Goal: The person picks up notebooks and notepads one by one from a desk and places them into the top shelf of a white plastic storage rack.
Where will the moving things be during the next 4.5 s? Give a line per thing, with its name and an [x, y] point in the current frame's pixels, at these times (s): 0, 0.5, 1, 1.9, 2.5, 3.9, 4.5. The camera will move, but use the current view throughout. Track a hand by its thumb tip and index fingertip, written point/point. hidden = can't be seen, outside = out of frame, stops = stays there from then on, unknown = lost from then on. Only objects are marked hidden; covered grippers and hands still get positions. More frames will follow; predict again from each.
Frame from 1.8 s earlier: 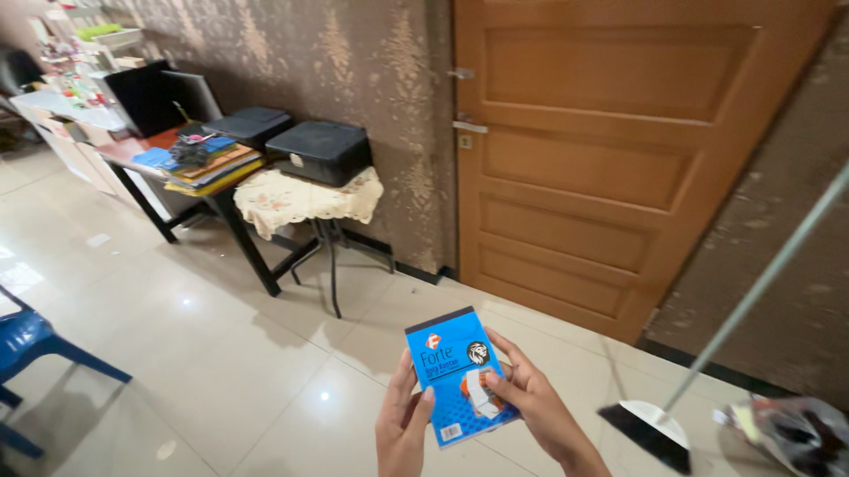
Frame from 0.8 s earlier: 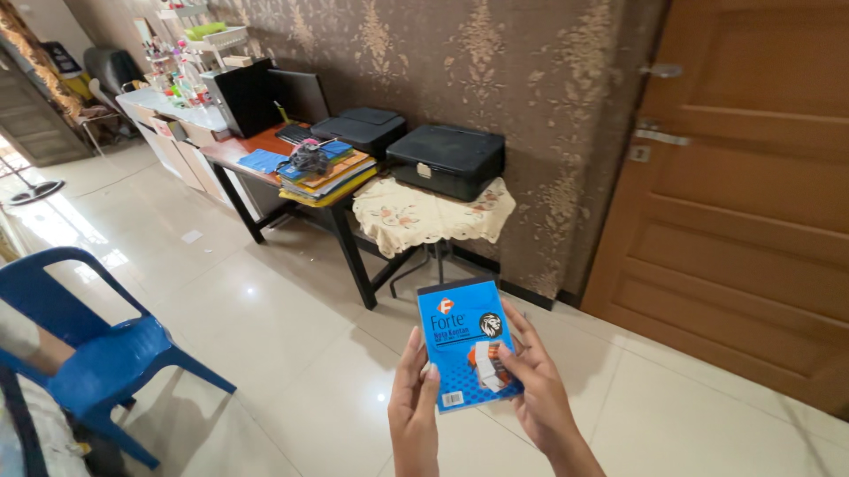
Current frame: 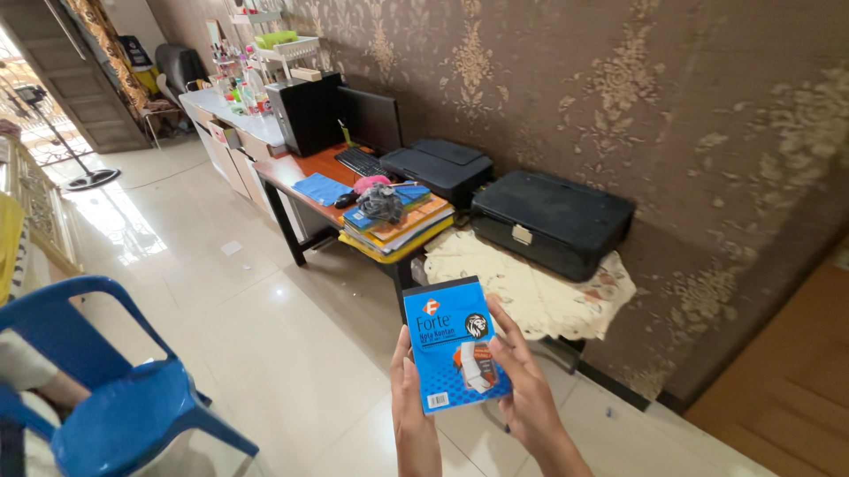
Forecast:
blue Forte notepad: [456, 344] [363, 266] [301, 219] [261, 154] [235, 127] [251, 79] [279, 49]
left hand: [403, 365]/[407, 331] [330, 280]/[346, 263] [279, 232]/[296, 223] [245, 165]/[260, 163] [226, 136]/[241, 134] [259, 101]/[254, 85] [284, 64]/[285, 52]
right hand: [494, 341]/[488, 304] [404, 272]/[408, 250] [341, 227]/[347, 211] [291, 163]/[299, 155] [261, 136]/[272, 131] [266, 90]/[279, 81] [293, 52]/[304, 43]

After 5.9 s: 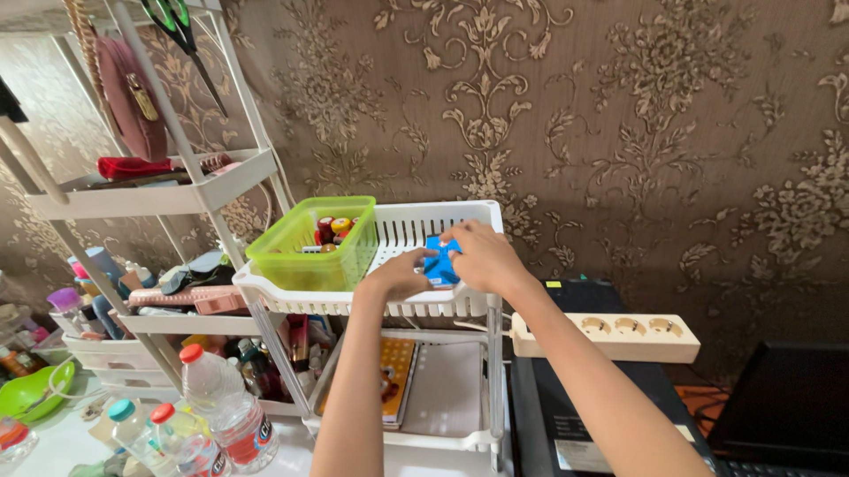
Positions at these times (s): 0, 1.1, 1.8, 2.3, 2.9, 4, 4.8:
blue Forte notepad: [444, 260] [484, 261] [484, 261] [484, 261] hidden hidden hidden
left hand: [435, 290]/[435, 254] [534, 463]/[479, 413] outside outside outside unknown
right hand: [456, 254]/[447, 239] [537, 410]/[552, 334] outside outside outside unknown

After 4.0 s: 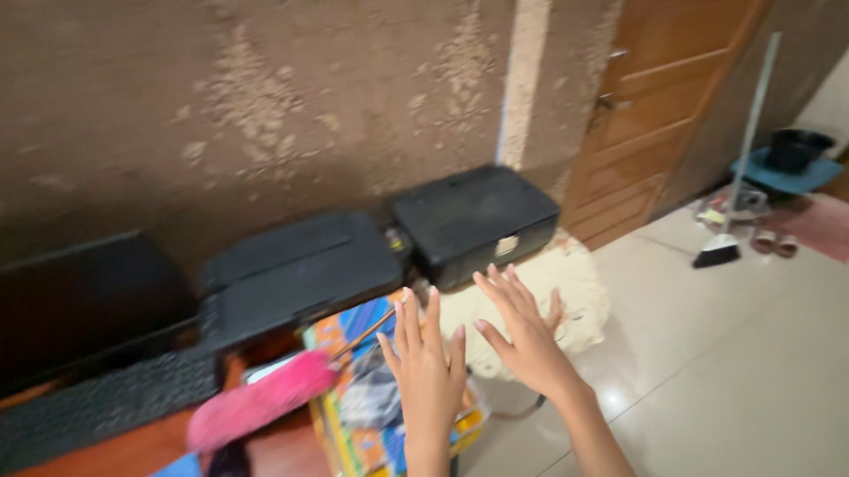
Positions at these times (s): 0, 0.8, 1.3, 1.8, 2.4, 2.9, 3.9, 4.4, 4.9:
left hand: [459, 334]/[432, 293] [645, 269]/[627, 232] [813, 261]/[792, 224] outside outside outside outside outside outside
right hand: [476, 326]/[477, 278] [656, 277]/[667, 242] [835, 280]/outside outside outside outside outside outside outside

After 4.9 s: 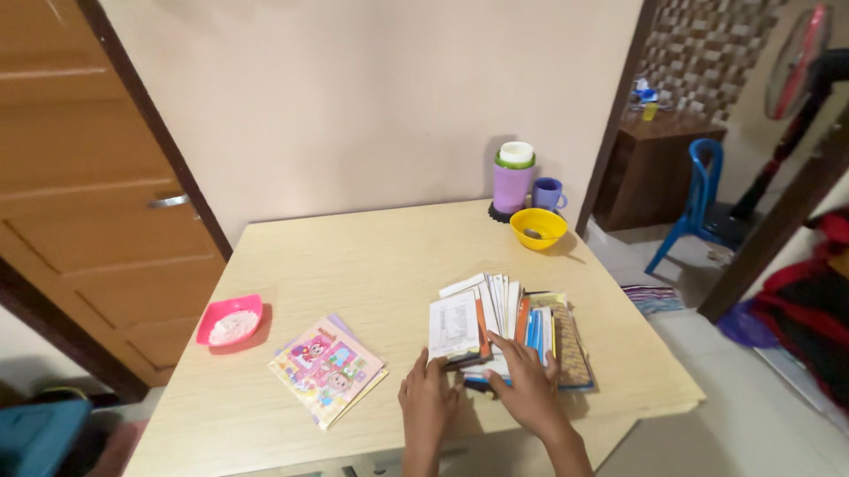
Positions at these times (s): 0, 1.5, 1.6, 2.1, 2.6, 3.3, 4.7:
white notepad with dark binding: [454, 327] outside outside outside hidden hidden hidden
left hand: [457, 386]/[442, 356] outside outside outside unknown
right hand: [487, 376]/[492, 334] [261, 449]/[253, 459] outside outside outside unknown

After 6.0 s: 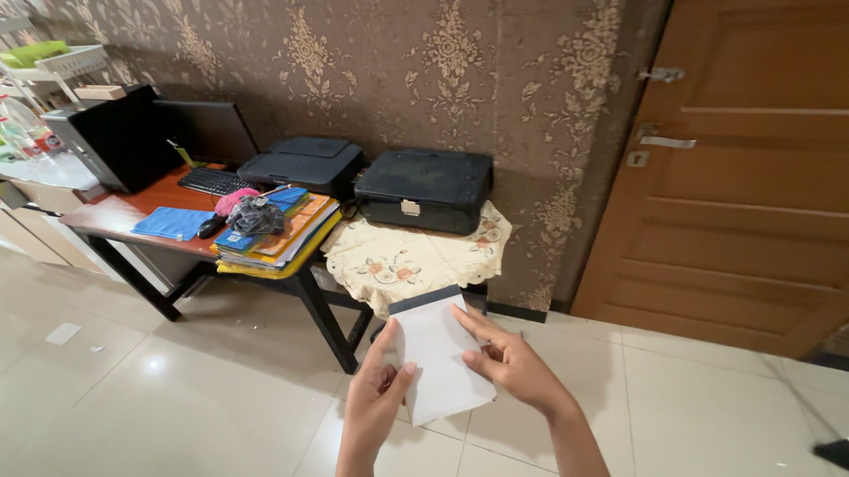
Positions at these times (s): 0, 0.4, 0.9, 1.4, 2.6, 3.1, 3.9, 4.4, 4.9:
white notepad with dark binding: [442, 355] [352, 331] [244, 297] [197, 252] [50, 216] [26, 200] [32, 155] [11, 106] [79, 69]
left hand: [414, 368]/[392, 321] [335, 339]/[325, 302] [237, 309]/[233, 275] [188, 262]/[182, 235] [44, 222]/[47, 204] [19, 208]/[17, 192] [28, 162]/[23, 148] [31, 120]/[33, 105] [113, 77]/[119, 70]
right hand: [462, 357]/[454, 309] [373, 330]/[371, 292] [269, 302]/[274, 267] [226, 252]/[230, 230] [74, 215]/[81, 198] [45, 197]/[50, 184] [51, 155]/[57, 150] [38, 114]/[41, 105] [100, 69]/[103, 64]

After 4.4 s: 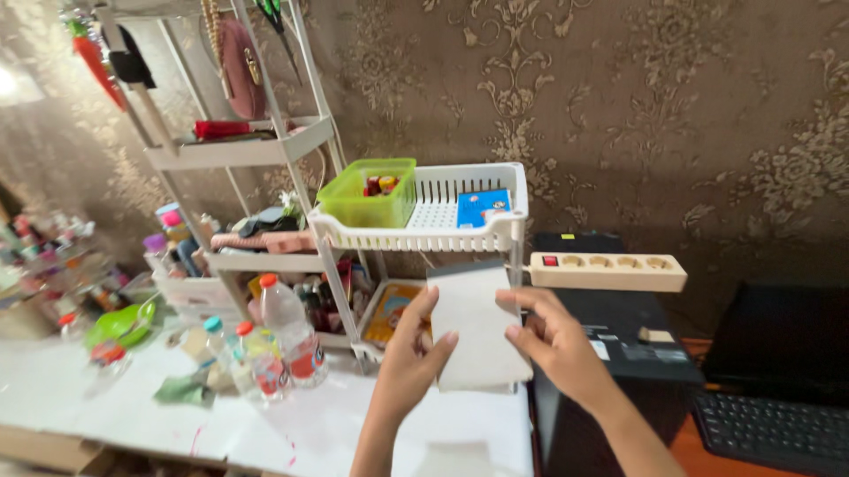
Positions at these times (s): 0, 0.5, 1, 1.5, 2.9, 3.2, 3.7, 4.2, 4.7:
white notepad with dark binding: [478, 326] [469, 190] [478, 207] [477, 205] [513, 227] hidden hidden hidden hidden
left hand: [455, 340]/[435, 292] [468, 197]/[459, 181] [491, 230]/[475, 226] [485, 247]/[478, 211] outside/[813, 367] outside outside outside unknown
right hand: [509, 331]/[499, 302] [496, 188]/[495, 177] [515, 199]/[505, 197] [506, 196]/[498, 194] outside outside outside outside unknown

